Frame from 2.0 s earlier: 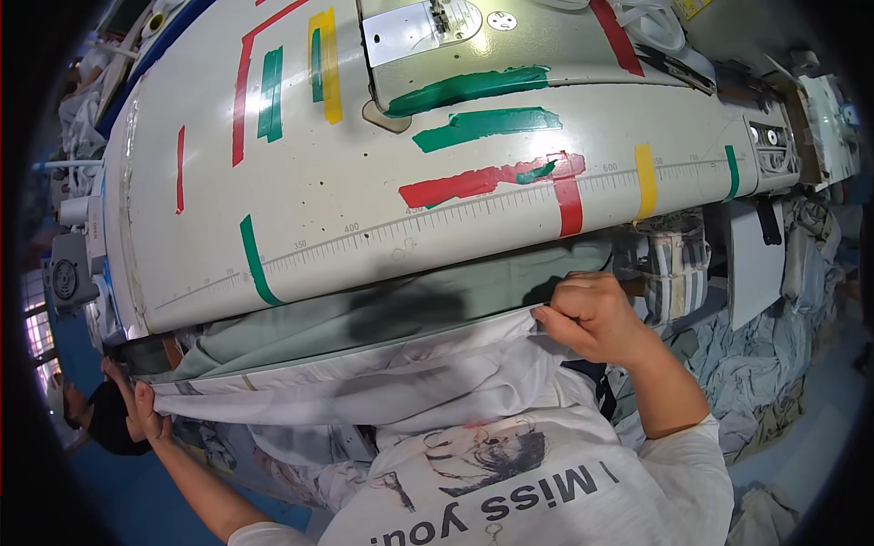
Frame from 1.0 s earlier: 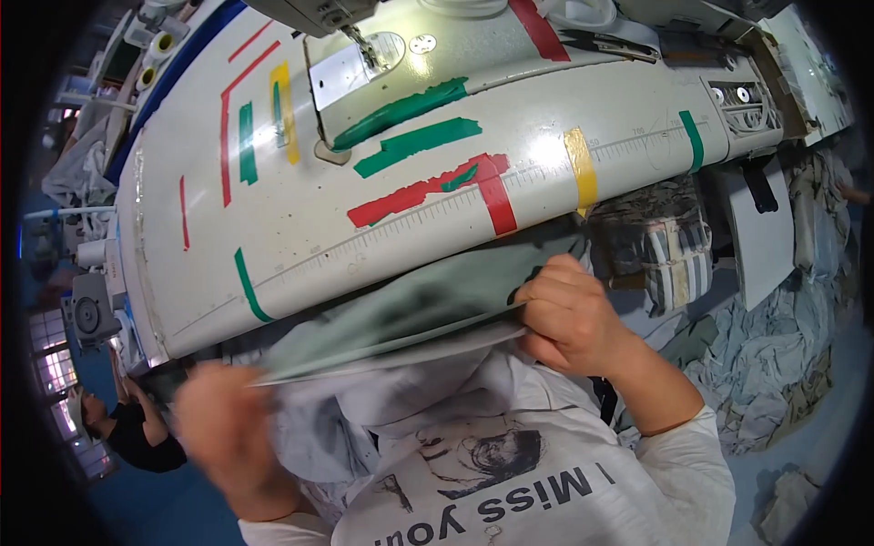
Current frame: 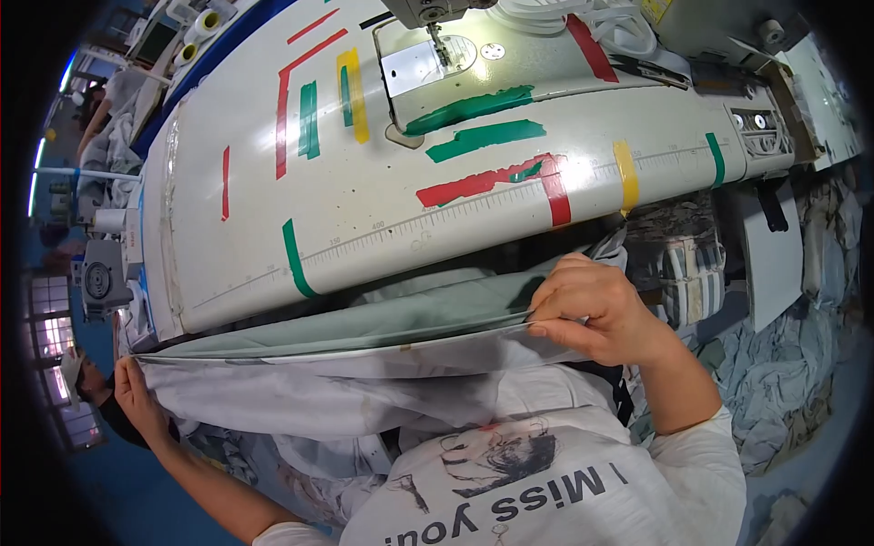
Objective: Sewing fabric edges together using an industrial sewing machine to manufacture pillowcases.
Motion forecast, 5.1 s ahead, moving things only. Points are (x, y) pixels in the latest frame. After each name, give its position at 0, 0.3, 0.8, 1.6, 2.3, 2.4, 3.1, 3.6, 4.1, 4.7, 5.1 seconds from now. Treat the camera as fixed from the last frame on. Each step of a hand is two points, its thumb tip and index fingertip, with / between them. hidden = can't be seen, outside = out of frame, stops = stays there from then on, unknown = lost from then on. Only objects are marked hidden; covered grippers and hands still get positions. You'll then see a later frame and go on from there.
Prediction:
white and green pillowcase fabric: (355, 358) (373, 351) (386, 345) (480, 332) (441, 336) (441, 336) (501, 339) (425, 340) (349, 397) (411, 335) (422, 322)
left hand: (130, 362)/(139, 367) (142, 358)/(150, 364) (188, 349)/(188, 351) (448, 353)/(458, 344) (342, 347)/(344, 350) (341, 348)/(343, 350) (475, 318)/(487, 288) (307, 364)/(308, 352) (235, 393)/(237, 387) (299, 314)/(302, 315) (297, 304)/(300, 305)
right hand: (539, 332)/(542, 326) (542, 320)/(544, 315) (529, 309)/(546, 304) (533, 315)/(541, 310) (524, 299)/(529, 297) (524, 298)/(530, 296) (518, 305)/(535, 303) (546, 306)/(549, 299) (573, 345)/(587, 328) (587, 236)/(599, 234) (593, 235)/(608, 234)

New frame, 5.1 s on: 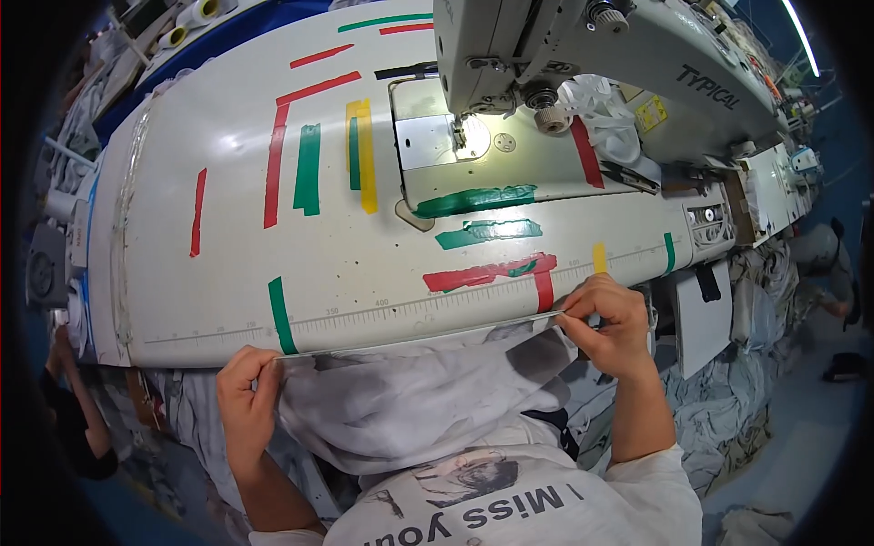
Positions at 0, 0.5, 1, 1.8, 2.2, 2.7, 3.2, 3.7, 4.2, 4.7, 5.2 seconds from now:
white and green pillowcase fabric: (417, 393) (416, 373) (411, 386) (400, 370) (411, 356) (441, 347) (436, 342) (403, 356) (390, 375) (400, 372) (393, 376)
left hand: (275, 364)/(278, 365) (285, 340)/(285, 343) (300, 360)/(290, 358) (287, 327)/(284, 328) (292, 317)/(286, 316) (269, 324)/(264, 333) (264, 320)/(260, 328) (286, 325)/(279, 325) (380, 306)/(374, 297) (378, 314)/(384, 303) (373, 318)/(365, 308)
right hand: (564, 319)/(578, 320) (583, 288)/(588, 288) (639, 275)/(657, 279) (620, 273)/(637, 276) (627, 274)/(644, 279) (605, 277)/(625, 277) (597, 272)/(620, 269) (613, 270)/(634, 268) (413, 319)/(405, 278) (437, 326)/(420, 307) (418, 329)/(421, 318)

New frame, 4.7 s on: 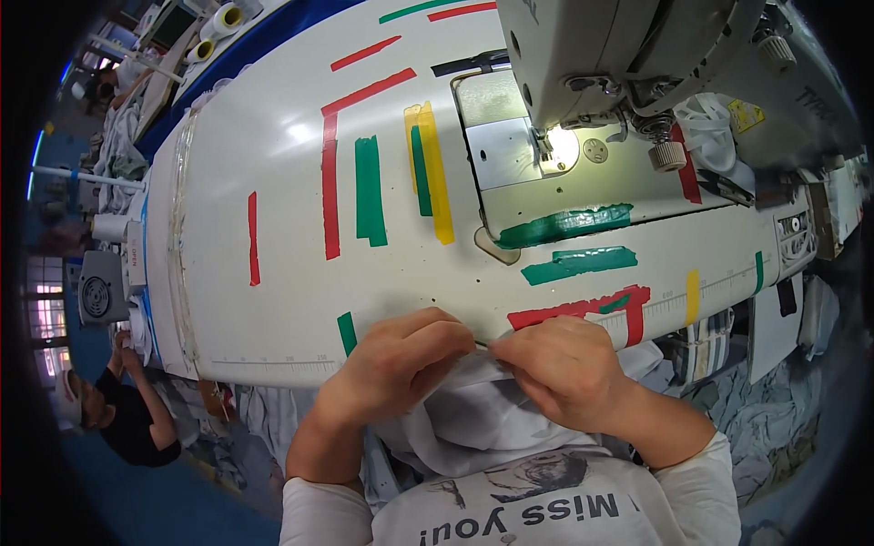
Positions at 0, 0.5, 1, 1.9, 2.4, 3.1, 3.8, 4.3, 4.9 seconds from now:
white and green pillowcase fabric: (478, 416) (471, 420) (482, 416) (557, 309) (556, 304) (571, 320) (571, 310) (571, 306) (553, 306)
left hand: (457, 352)/(464, 345) (452, 357)/(443, 351) (457, 341)/(440, 345) (523, 160)/(513, 158) (519, 148)/(516, 140) (526, 198)/(552, 162) (510, 211)/(537, 179) (509, 210)/(536, 176) (495, 199)/(518, 170)
right hand: (520, 365)/(504, 351) (500, 370)/(504, 362) (499, 350)/(508, 345) (583, 163)/(583, 152) (584, 171)/(579, 139) (629, 166)/(636, 162) (627, 137)/(635, 121) (616, 173)/(625, 145) (604, 146)/(631, 162)

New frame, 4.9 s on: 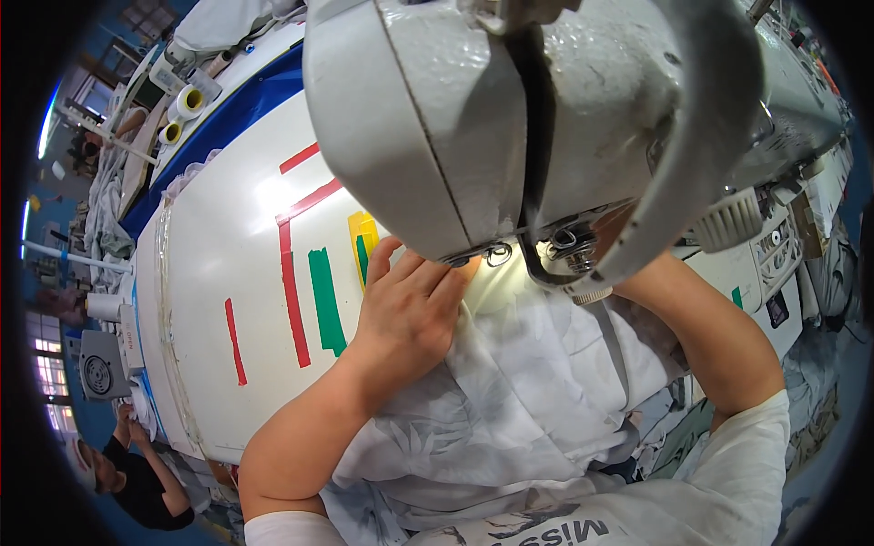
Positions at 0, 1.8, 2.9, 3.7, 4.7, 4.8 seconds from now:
white and green pillowcase fabric: (512, 396) (286, 371) (320, 290) (357, 374) (326, 335) (327, 332)
right hand: (553, 224)/(583, 235) (623, 439)/(613, 434) (553, 465)/(547, 462) (544, 482)/(535, 475) (560, 505)/(545, 503) (546, 496)/(529, 489)

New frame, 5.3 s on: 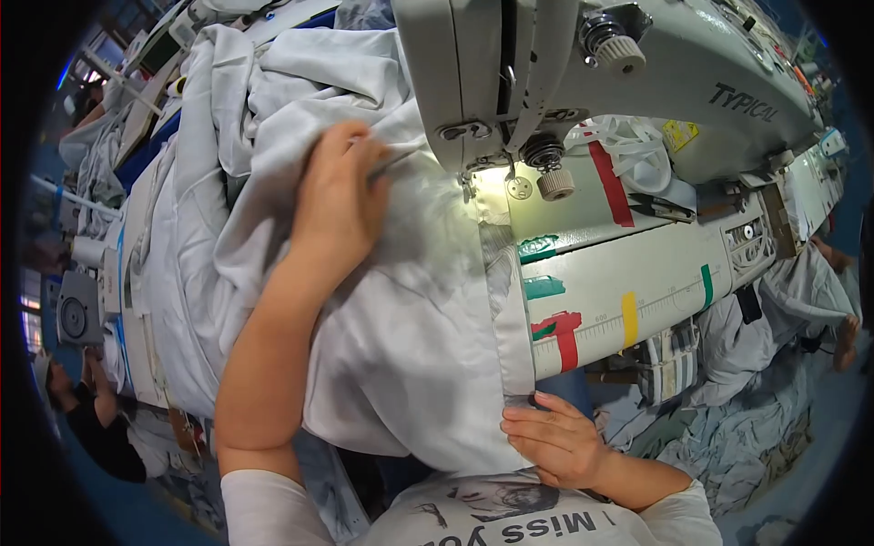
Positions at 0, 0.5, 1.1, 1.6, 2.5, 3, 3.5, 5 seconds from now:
white and green pillowcase fabric: (355, 280) (371, 250) (247, 100) (292, 167) (288, 157) (282, 158) (273, 177) (321, 338)
left hand: (382, 181)/(382, 144) (443, 115)/(444, 103) (420, 82)/(422, 68) (453, 291)/(476, 269) (431, 251)/(450, 234) (415, 237)/(449, 215) (359, 247)/(342, 215) unknown
right hand: (534, 452)/(515, 441) (542, 438)/(521, 420) (506, 299)/(499, 286) (508, 295)/(492, 273) (493, 260)/(485, 228) (487, 258)/(491, 221) (517, 290)/(533, 235) (656, 545)/(636, 538)

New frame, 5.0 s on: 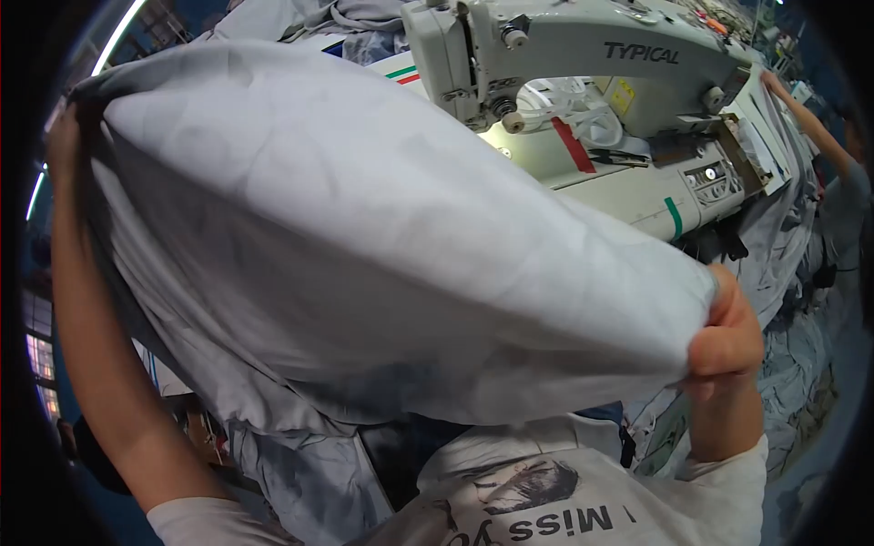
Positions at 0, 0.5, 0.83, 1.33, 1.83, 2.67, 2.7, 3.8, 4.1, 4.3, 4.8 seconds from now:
white and green pillowcase fabric: (369, 253) (354, 289) (373, 289) (388, 289) (411, 280) (436, 269) (436, 264) (414, 262) (423, 239) (429, 243) (438, 232)
left hand: (75, 111)/(86, 114) (177, 254)/(174, 262) (198, 251)/(204, 260) (248, 247)/(248, 233) (276, 213)/(277, 192) (451, 220)/(462, 171) (447, 225)/(459, 174) (444, 231)/(466, 215) (446, 172)/(453, 162) (446, 193)/(452, 186) (433, 189)/(459, 161)
right hand: (673, 356)/(651, 353) (508, 356)/(524, 326) (497, 356)/(515, 335) (492, 393)/(489, 389) (538, 408)/(521, 412) (549, 353)/(551, 346) (561, 323)/(564, 311) (525, 218)/(512, 197) (546, 185)/(538, 166) (550, 174)/(540, 156) (572, 165)/(564, 146)

